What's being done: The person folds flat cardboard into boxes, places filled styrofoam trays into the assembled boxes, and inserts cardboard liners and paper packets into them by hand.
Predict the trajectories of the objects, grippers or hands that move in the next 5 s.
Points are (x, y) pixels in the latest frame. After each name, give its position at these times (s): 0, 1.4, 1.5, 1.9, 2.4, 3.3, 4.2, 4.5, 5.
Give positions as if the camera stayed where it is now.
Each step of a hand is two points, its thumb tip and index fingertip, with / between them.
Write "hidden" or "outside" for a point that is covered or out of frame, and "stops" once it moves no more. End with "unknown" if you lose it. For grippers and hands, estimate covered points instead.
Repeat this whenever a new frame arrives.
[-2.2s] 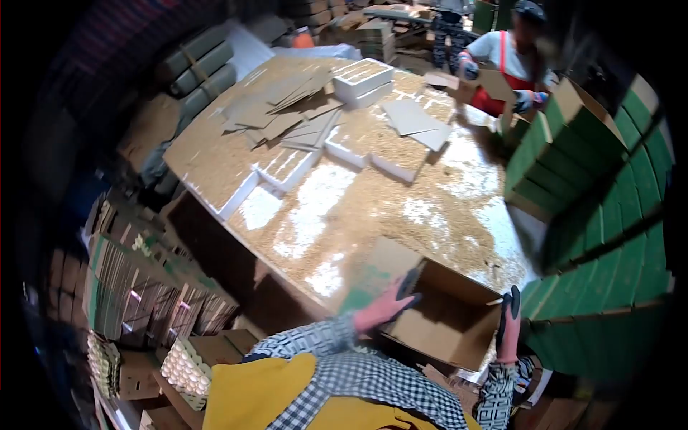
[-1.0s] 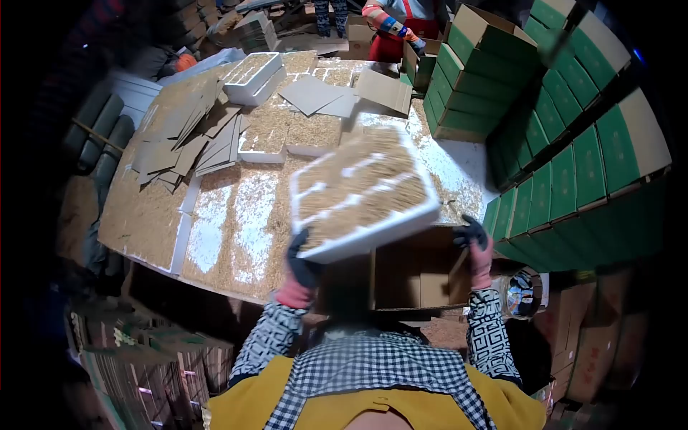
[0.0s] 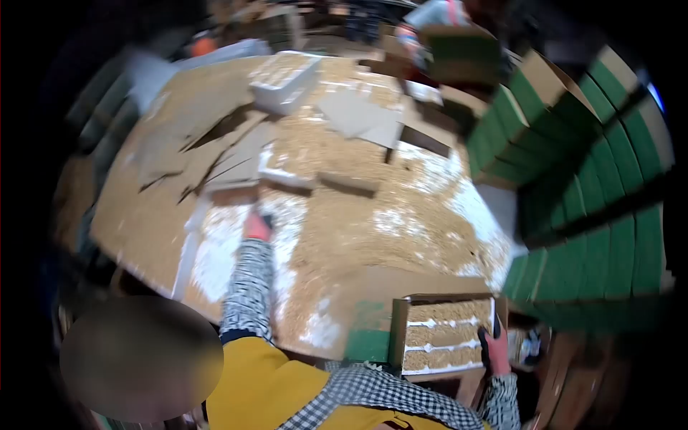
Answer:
green and brown cardboard box: (446, 335) (438, 326) (438, 326) (438, 326) (438, 326) (562, 271) hidden hidden hidden
cardboard liner sheet: hidden (315, 273) (308, 260) (412, 262) (445, 344) hidden hidden hidden hidden
stack of green boxes: (591, 269) (591, 269) (591, 269) (591, 269) (591, 269) (591, 269) (626, 285) (626, 270) (619, 248)
left hand: (264, 216)/(259, 210) (286, 299)/(268, 291) (277, 298)/(265, 286) (362, 325)/(357, 303) (418, 353)/(422, 335) (509, 250)/(503, 213) (655, 295)/(666, 242) (557, 304)/(572, 254) (550, 302)/(551, 271)
right hand: (482, 329)/(491, 313) (539, 350)/(545, 341) (542, 351)/(546, 344) (539, 346)/(544, 331) (466, 345)/(468, 334) (613, 322)/(643, 304) unknown

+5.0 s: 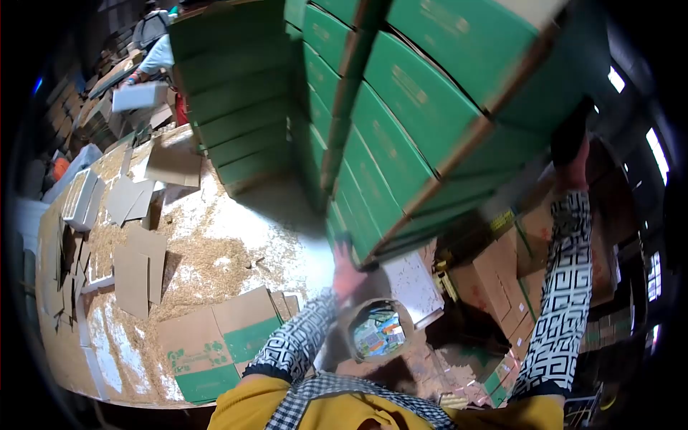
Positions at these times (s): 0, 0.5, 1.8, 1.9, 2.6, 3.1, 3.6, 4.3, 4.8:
green and brown cardboard box: (505, 38) hidden (486, 2) (486, 2) (486, 2) (486, 2) hidden hidden hidden
stack of green boxes: (441, 145) (407, 175) (385, 177) stops
green and brown cardboard box: (224, 346) (224, 346) (103, 359) (119, 364) (110, 376) (124, 390) (123, 381) (140, 369) (140, 368)
filled styrofoam tray: hidden hidden (79, 379) (79, 379) (79, 379) (79, 379) (79, 379) (79, 375) (117, 355)
left hand: (368, 270)/(342, 236) (354, 262)/(331, 228) (72, 354)/(73, 344) (79, 349)/(80, 342) (108, 404)/(102, 381) (114, 385)/(121, 375) (110, 368)/(108, 355) (80, 390)/(80, 392) (91, 365)/(91, 348)
right hand: (564, 123)/(562, 114) (498, 234)/(497, 221) (141, 322)/(144, 304) (150, 318)/(159, 305) (121, 357)/(115, 332) (162, 429)/(141, 411) (131, 349)/(140, 335) (146, 346)/(147, 326) (122, 362)/(127, 340)

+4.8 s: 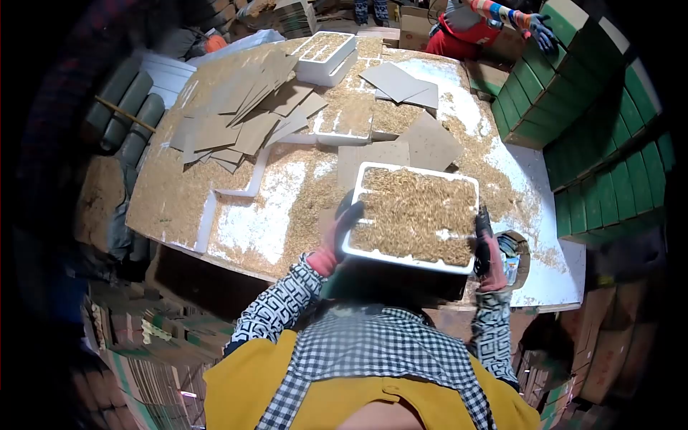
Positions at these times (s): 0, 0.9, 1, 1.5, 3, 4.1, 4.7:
green and brown cardboard box: (398, 282) (398, 282) (398, 282) (398, 282) (398, 282) (588, 266) (552, 259)
filled styrofoam tray: (414, 217) (396, 253) (396, 253) (396, 253) hidden hidden hidden
cardboard liner sheet: (371, 156) (377, 168) (347, 158) (281, 146) (400, 248) (589, 273) (552, 269)
green and brown cardboard box: (450, 244) (450, 244) (450, 244) (450, 244) (450, 244) (416, 249) (389, 253)
left hand: (362, 214)/(364, 195) (349, 161)/(347, 164) (314, 154)/(311, 151) (251, 188)/(246, 170) (363, 251)/(375, 236) (444, 252)/(441, 230) (337, 216)/(316, 216)
right hand: (475, 224)/(474, 206) (453, 254)/(471, 234) (499, 265)/(510, 248) (537, 259)/(537, 254) (405, 267)/(406, 251) (594, 293)/(592, 288) (530, 211)/(529, 203)

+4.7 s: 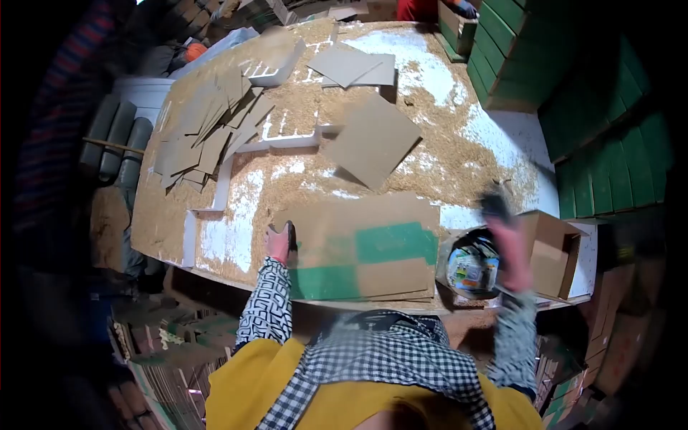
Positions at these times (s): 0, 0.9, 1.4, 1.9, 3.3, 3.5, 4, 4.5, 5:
green and brown cardboard box: (360, 249) (337, 255) (327, 256) (337, 248) (286, 227) (315, 251) (320, 250) stops
filled styrofoam tray: (204, 196) (204, 196) (204, 196) (204, 196) (335, 257) (320, 256) (325, 253) (325, 253) hidden
cardboard liner sheet: (373, 140) (373, 140) (373, 140) (373, 140) (373, 140) (373, 140) (348, 137) (269, 193) (311, 260)
colorful paper packet: hidden hidden hidden hidden hidden hidden (475, 261) (362, 267) hidden
left hand: (290, 224)/(273, 224) (295, 305)/(304, 274) (250, 274)/(245, 237) (217, 224)/(208, 230) (266, 237)/(276, 227) (282, 179)/(279, 167) (306, 148)/(308, 133) (240, 262)/(232, 246) (275, 289)/(287, 270)
right hand: (492, 213)/(496, 197) (354, 236)/(376, 195) (393, 253)/(392, 231) (361, 236)/(378, 194) (368, 284)/(392, 253) (354, 268)/(370, 244) (476, 271)/(487, 247) (387, 264)/(389, 238) (344, 267)/(339, 249)

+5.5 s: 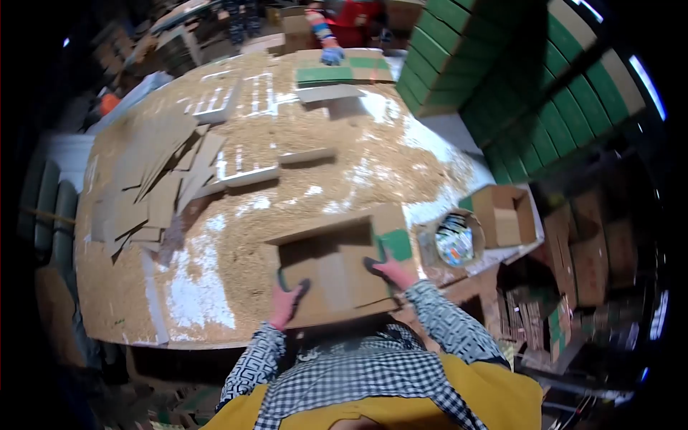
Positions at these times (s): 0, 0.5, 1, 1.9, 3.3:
green and brown cardboard box: (331, 269) (569, 210) (514, 208) (519, 212) (519, 212)
cardboard liner sheet: (333, 279) (567, 210) (519, 214) (525, 217) (525, 217)
green and brown cardboard box: (392, 236) (392, 236) (392, 236) (318, 277) (340, 253)
left hand: (304, 284)/(287, 269) (495, 253)/(492, 226) (483, 259)/(484, 245) (250, 247)/(249, 248) (216, 266)/(213, 250)
right hand: (368, 265)/(383, 233) (583, 232)/(576, 225) (534, 214)/(531, 213) (361, 244)/(378, 235) (422, 208)/(417, 203)

